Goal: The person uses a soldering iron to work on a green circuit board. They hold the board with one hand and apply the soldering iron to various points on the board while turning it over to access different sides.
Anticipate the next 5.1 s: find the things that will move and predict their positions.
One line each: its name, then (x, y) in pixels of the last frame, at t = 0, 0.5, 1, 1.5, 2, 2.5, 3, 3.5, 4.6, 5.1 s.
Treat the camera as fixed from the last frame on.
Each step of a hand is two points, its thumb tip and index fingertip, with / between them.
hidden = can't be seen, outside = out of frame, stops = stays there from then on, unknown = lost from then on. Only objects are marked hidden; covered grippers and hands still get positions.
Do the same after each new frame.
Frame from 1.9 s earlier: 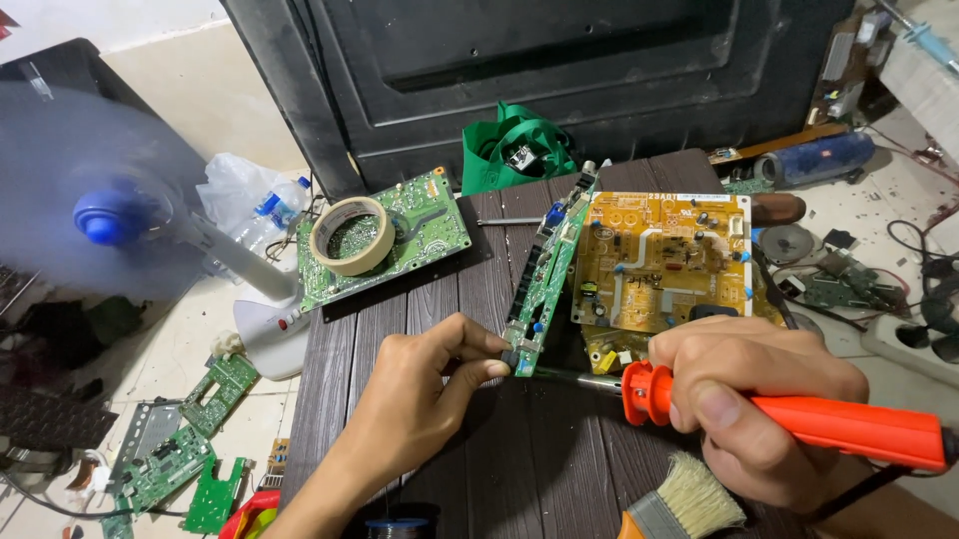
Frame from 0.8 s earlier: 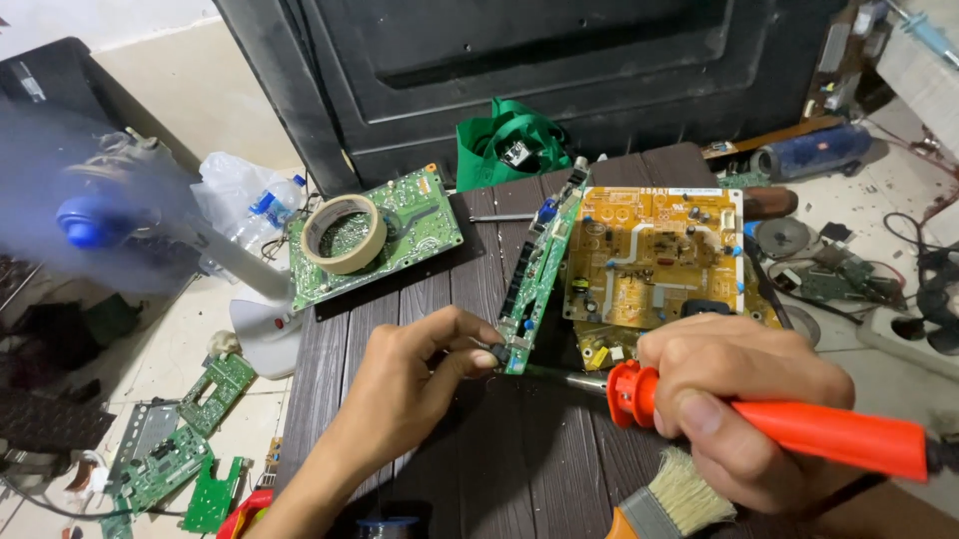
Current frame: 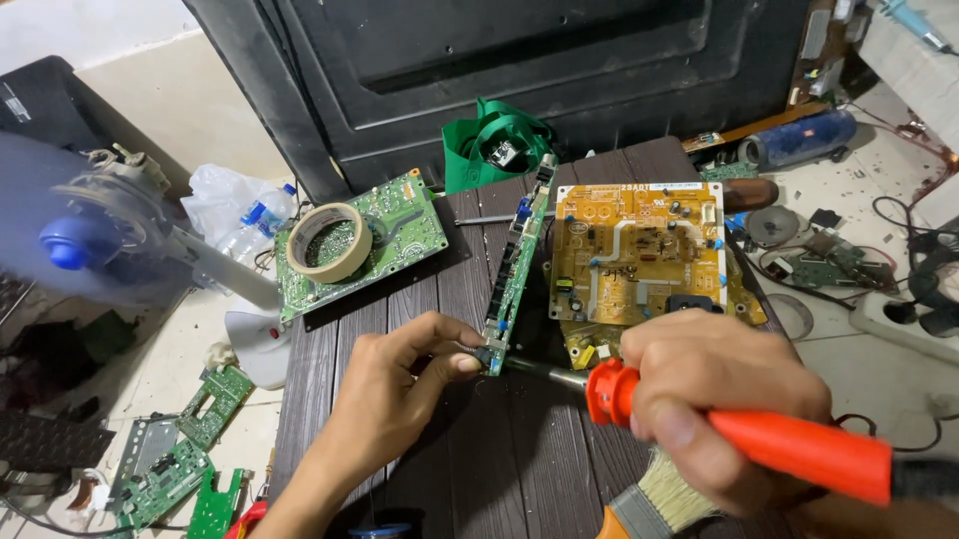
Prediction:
orange-handled soldering iron: (707, 422) (681, 485) (697, 465) (709, 464) (692, 473) (692, 462) (730, 428) (726, 438) (735, 418) (735, 420)
right hand: (653, 402)/(673, 439) (623, 483)/(635, 491) (640, 459)/(634, 468) (650, 454)/(650, 468) (638, 473)/(637, 479) (633, 457)/(639, 470) (685, 415)/(670, 438) (677, 429)/(666, 446) (691, 410)/(671, 425) (689, 408)/(673, 427)

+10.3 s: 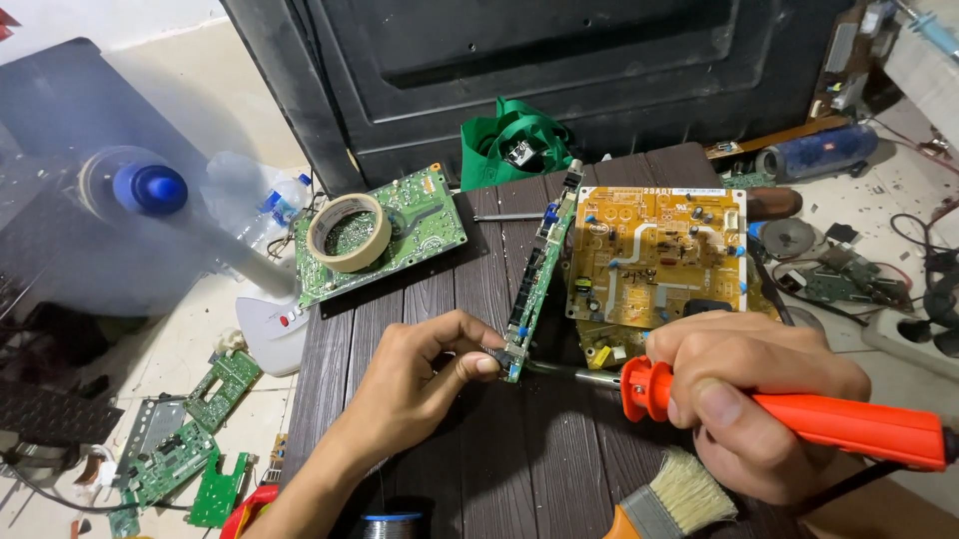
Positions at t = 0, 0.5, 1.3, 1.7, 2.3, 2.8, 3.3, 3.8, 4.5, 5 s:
green circuit board with cutouts: (541, 273) (546, 277) (544, 291) (533, 297) (522, 287) (494, 279) (471, 280) (502, 278) (505, 279) (481, 284)
orange-handled soldering iron: (752, 410) (758, 407) (712, 386) (731, 385) (746, 382) (741, 391) (712, 387) (731, 398) (741, 402) (761, 391)
left hand: (495, 356)/(500, 354) (498, 359)/(505, 355) (498, 365)/(509, 354) (491, 370)/(501, 364) (480, 371)/(487, 363) (469, 362)/(471, 369) (464, 351)/(475, 363) (475, 350)/(486, 361) (483, 355)/(466, 366) (492, 364)/(489, 355)
right hand: (713, 398)/(684, 410) (716, 392)/(692, 413) (680, 386)/(723, 402) (720, 422)/(744, 402) (702, 401)/(735, 397) (698, 380)/(680, 401) (665, 380)/(647, 402) (691, 383)/(672, 409) (698, 382)/(679, 412) (721, 382)/(701, 403)

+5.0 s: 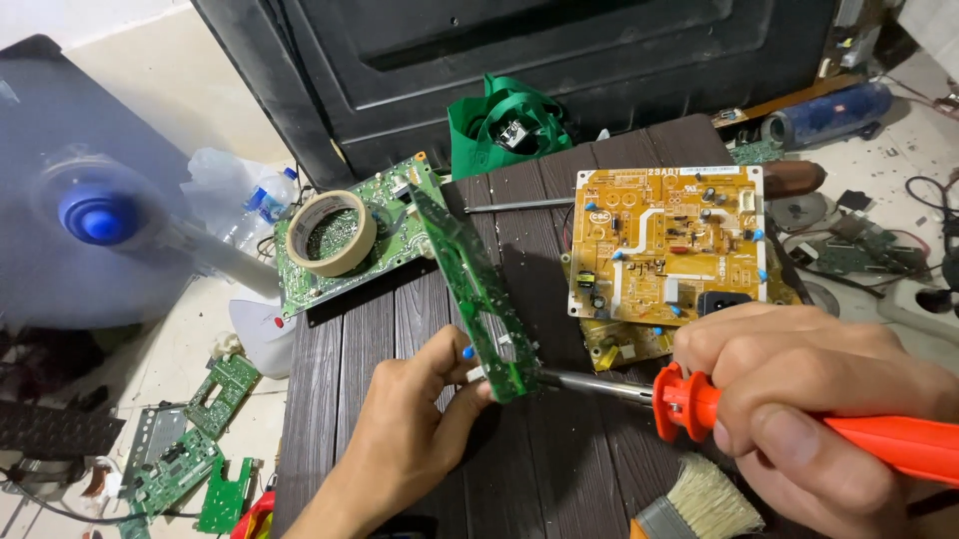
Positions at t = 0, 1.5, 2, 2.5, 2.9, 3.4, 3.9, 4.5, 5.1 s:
green circuit board with cutouts: (474, 292) (527, 272) (564, 294) (543, 337) (533, 336) (531, 342) (544, 329) (474, 268) (489, 272)
orange-handled soldering iron: (809, 430) (809, 433) (834, 379) (644, 298) (590, 333) (593, 333) (670, 328) (697, 484) (719, 445)
left hand: (490, 379)/(487, 370) (475, 380)/(511, 370) (519, 388)/(526, 348) (534, 426)/(549, 405) (526, 417)/(527, 406) (527, 432)/(532, 414) (498, 396)/(505, 385) (451, 349)/(462, 335) (466, 359)/(480, 346)
right hand: (761, 422)/(733, 439) (762, 428)/(733, 439) (794, 384)/(829, 393) (590, 326)/(594, 296) (560, 374)/(552, 326) (561, 372)/(556, 325) (622, 340)/(619, 300) (657, 474)/(659, 482) (706, 450)/(680, 448)

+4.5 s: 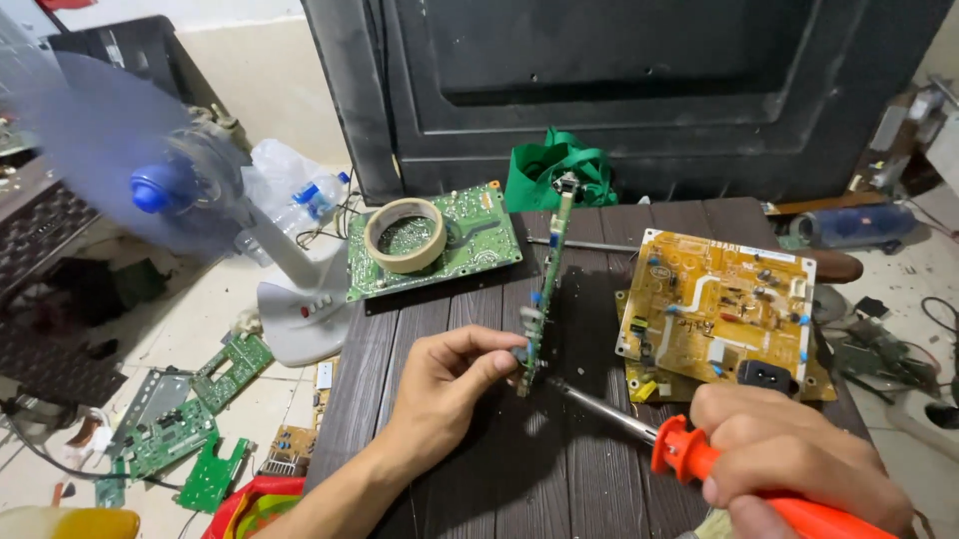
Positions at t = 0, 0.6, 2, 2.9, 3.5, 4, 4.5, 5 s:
green circuit board with cutouts: (547, 287) (561, 294) (589, 312) (596, 364) (589, 367) (583, 365) (582, 364) (565, 348)
orange-handled soldering iron: (757, 497) (781, 465) (787, 451) (864, 374) (730, 497) (731, 503) (788, 414) (817, 460)
left hand: (514, 355)/(523, 345) (527, 366)/(539, 359) (549, 382)/(555, 375) (532, 406)/(545, 396) (531, 406)/(543, 395) (533, 408)/(542, 396) (534, 404)/(543, 397) (561, 409)/(567, 399)
right hand: (723, 482)/(717, 494) (773, 464)/(740, 467) (804, 459)/(771, 462) (875, 405)/(871, 420) (706, 497)/(684, 481) (721, 526)/(689, 491) (782, 393)/(747, 406) (818, 442)/(783, 442)

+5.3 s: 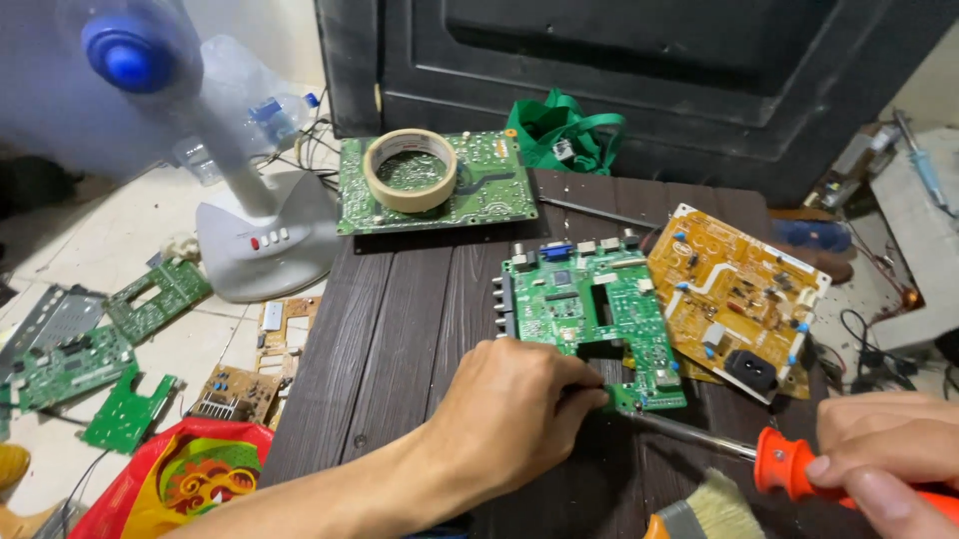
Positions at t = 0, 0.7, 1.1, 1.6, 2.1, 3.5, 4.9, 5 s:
green circuit board with cutouts: (589, 317) (590, 318) (584, 317) (583, 314) (581, 316) (604, 297) (557, 240) (558, 240)
orange-handled soldering iron: (847, 485) outside outside (812, 516) (777, 523) (898, 497) (836, 479) (830, 476)
left hand: (598, 395)/(597, 387) (606, 400)/(602, 388) (603, 393)/(604, 385) (598, 391)/(594, 382) (599, 393)/(598, 381) (596, 401)/(595, 364) (505, 292)/(496, 273) (507, 290)/(493, 273)
right hand: (863, 479)/(810, 467) outside/(748, 526) (766, 538)/(735, 518) (830, 487)/(778, 486) (755, 492)/(734, 496) (870, 462)/(906, 494) (819, 479)/(773, 442) (803, 467)/(770, 440)

